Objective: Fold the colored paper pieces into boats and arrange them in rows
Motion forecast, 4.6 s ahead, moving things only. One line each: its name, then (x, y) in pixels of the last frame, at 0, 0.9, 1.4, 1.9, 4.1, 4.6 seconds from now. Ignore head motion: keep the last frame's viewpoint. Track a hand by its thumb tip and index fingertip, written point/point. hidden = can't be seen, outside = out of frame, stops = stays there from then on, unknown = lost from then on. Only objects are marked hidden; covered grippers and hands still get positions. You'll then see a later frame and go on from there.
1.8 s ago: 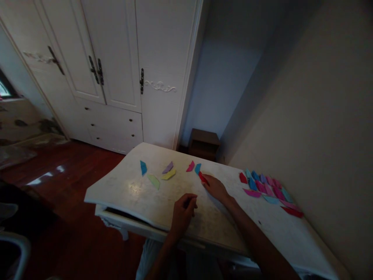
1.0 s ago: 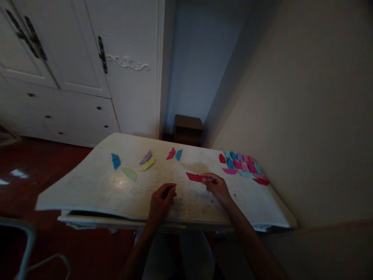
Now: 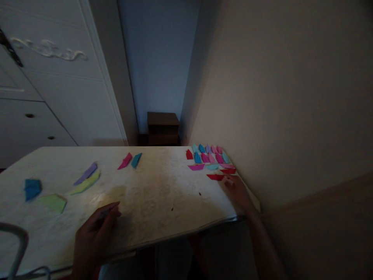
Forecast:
light green paper boat: (55, 203) (55, 203) (55, 203) (55, 203) (57, 214) (185, 184)
left hand: (117, 209)/(116, 205) (115, 207)/(114, 204) (116, 208)/(114, 203) (116, 208)/(116, 203) (46, 230)/(50, 219) (180, 189)/(180, 183)

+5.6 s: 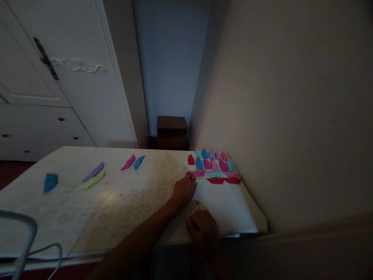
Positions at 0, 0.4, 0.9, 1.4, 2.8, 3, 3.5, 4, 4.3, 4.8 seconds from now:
blue paper boat: (139, 163) (139, 163) (139, 163) (139, 163) (137, 191) (146, 205) (217, 196) (235, 190) (235, 190) (235, 187)
left hand: (195, 185)/(195, 181) (195, 184)/(195, 179) (182, 196)/(183, 196) (123, 212)/(126, 214) (111, 210)/(113, 213) (112, 209)/(113, 212) (115, 208)/(114, 209) stops
right hand: (188, 216)/(190, 226) (189, 216)/(190, 225) (190, 213)/(194, 224) (152, 180)/(148, 173) (143, 190)/(144, 191) (156, 201)/(155, 202) (223, 202)/(220, 195) (243, 193)/(240, 191) (243, 197)/(241, 190) (232, 194)/(232, 187)

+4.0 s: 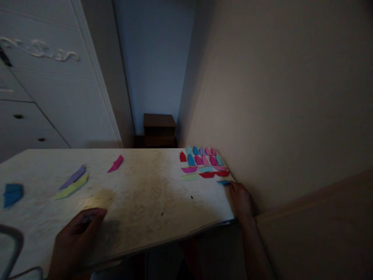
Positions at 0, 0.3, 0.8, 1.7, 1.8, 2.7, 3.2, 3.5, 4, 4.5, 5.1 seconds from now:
yellow paper boat: (73, 187) (73, 187) (73, 187) (73, 187) (73, 187) (84, 194) (174, 193) (195, 194) (213, 185) stops
left hand: (104, 213)/(102, 214) (105, 213)/(103, 213) (104, 212)/(101, 214) (69, 211)/(73, 212) (53, 207)/(52, 205) (73, 206)/(75, 197) (167, 201)/(166, 193) (190, 200)/(187, 195) (209, 189)/(205, 186) (208, 185)/(206, 181) (204, 190)/(205, 183)
right hand: (232, 185)/(229, 183) (232, 188)/(230, 182) (222, 187)/(222, 180) (177, 215)/(177, 213) (178, 216)/(178, 212) (178, 218)/(180, 211) (179, 220)/(177, 218) (184, 223)/(182, 230) (185, 224)/(184, 232) stops

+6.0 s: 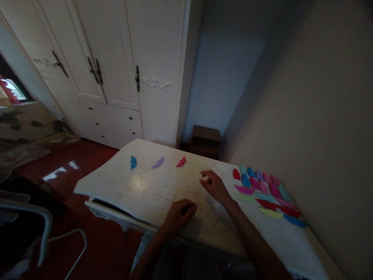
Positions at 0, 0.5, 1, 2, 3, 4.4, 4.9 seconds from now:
magenta paper boat: (181, 162) (179, 164) (192, 169) (270, 208) (246, 205) stops
left hand: (196, 208)/(198, 210) (195, 207)/(198, 209) (195, 207)/(197, 210) (196, 206)/(195, 206) (197, 205)/(195, 205) (168, 185)/(167, 183) (137, 162)/(131, 163)
right hand: (201, 180)/(199, 173) (180, 165)/(178, 165) (193, 173)/(194, 166) (271, 212)/(269, 206) (248, 217)/(240, 207) (239, 223)/(237, 233) (239, 228)/(236, 232)

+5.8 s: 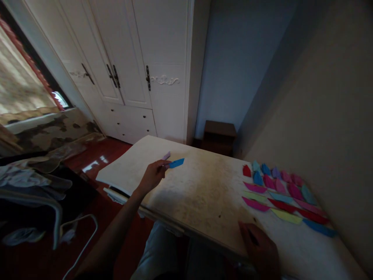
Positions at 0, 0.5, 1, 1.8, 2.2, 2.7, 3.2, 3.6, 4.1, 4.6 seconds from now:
blue paper boat: (176, 163) (261, 211) (309, 239) (318, 239) (320, 235) (314, 234) stops
lavender paper boat: (167, 156) (167, 156) (167, 156) (167, 156) (167, 156) (167, 156) (167, 156) (167, 156) (165, 161) (180, 172)
left hand: (170, 166)/(172, 166) (242, 202)/(237, 202) (294, 227)/(292, 232) (312, 242)/(304, 235) (312, 236)/(309, 228) (236, 217)/(229, 220) (184, 194)/(179, 201) (188, 202)/(183, 206) stops
right hand: (241, 226)/(239, 229) (241, 221)/(239, 232) (238, 227)/(235, 228) (235, 230)/(233, 223) (235, 231)/(232, 227) (242, 230)/(240, 239) (219, 200)/(217, 202) (174, 162)/(170, 155) (168, 163)/(167, 162) (183, 178)/(178, 170)

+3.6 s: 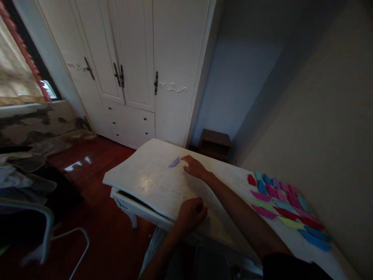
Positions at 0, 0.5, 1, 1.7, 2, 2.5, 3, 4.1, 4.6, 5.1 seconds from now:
lavender paper boat: (174, 163) (174, 166) (195, 178) (266, 214) (287, 228) (275, 227) (270, 224) (277, 224) stops
left hand: (205, 208)/(201, 213) (205, 209)/(200, 213) (205, 207)/(199, 213) (208, 204)/(200, 212) (208, 204)/(200, 212) (206, 204)/(199, 210) (206, 203)/(198, 209) (213, 206)/(209, 210) (213, 204)/(205, 209) (209, 199)/(203, 204)
right hand: (185, 168)/(181, 160) (179, 168)/(177, 167) (198, 183)/(194, 175) (270, 220)/(266, 219) (291, 234)/(284, 228) (290, 237)/(277, 225) (284, 240)/(271, 223) (189, 227)/(190, 221) (178, 226)/(180, 224) (180, 235)/(180, 223)

